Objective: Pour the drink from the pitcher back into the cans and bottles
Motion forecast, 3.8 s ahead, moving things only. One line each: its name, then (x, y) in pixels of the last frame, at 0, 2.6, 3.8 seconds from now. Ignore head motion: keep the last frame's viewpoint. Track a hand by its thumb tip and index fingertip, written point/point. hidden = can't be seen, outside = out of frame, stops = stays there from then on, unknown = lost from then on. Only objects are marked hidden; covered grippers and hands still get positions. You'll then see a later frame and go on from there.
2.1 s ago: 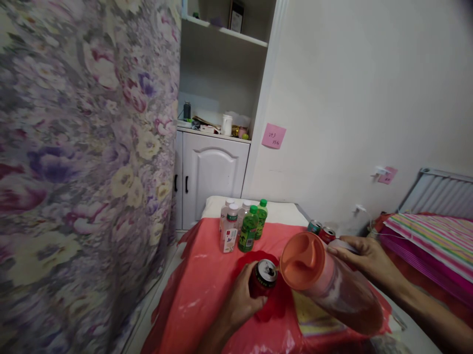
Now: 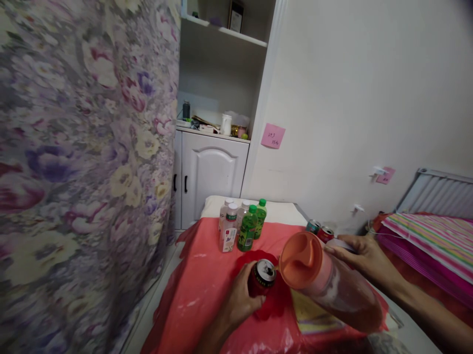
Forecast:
clear pitcher with orange lid: (330, 282) (312, 250) (313, 253)
left hand: (267, 297)/(263, 262) (262, 285)/(253, 257) (266, 285)/(254, 259)
right hand: (326, 246)/(341, 261) (342, 245)/(338, 257) (276, 304)/(281, 271)

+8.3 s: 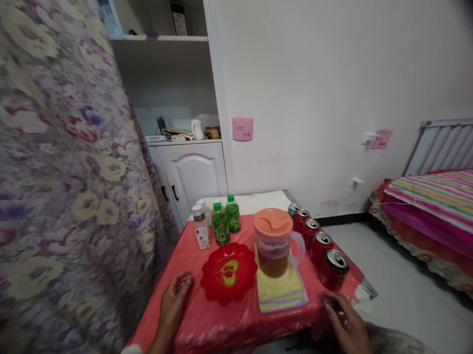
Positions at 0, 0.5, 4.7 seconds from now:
white bottle cap: (197, 208) (197, 208) (301, 339)
right hand: (327, 305)/(324, 297) (307, 308)/(303, 300) outside/(293, 330)

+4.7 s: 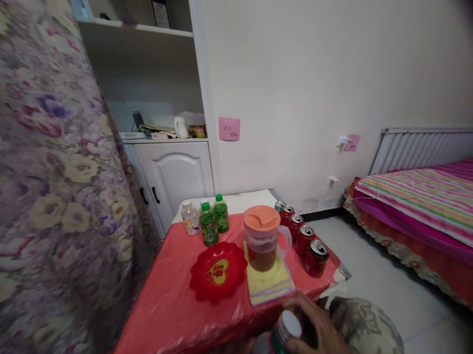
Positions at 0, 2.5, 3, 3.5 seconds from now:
white bottle cap: (290, 324) (293, 273) stops
right hand: (288, 343)/(283, 316) (293, 275)/(292, 269) (295, 278)/(295, 270) (295, 285)/(297, 273)

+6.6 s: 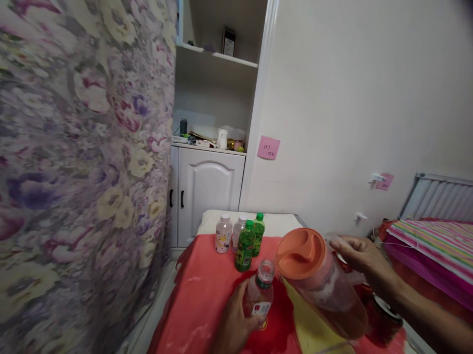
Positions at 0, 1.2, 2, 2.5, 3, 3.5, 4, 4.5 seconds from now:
clear pitcher with orange lid: (322, 282) (324, 275) (328, 272) (331, 269) stops
right hand: (330, 240)/(341, 259) (316, 235)/(338, 248) (318, 230)/(340, 242) (320, 227)/(344, 237) (320, 227)/(344, 238) (321, 227)/(342, 238) stops

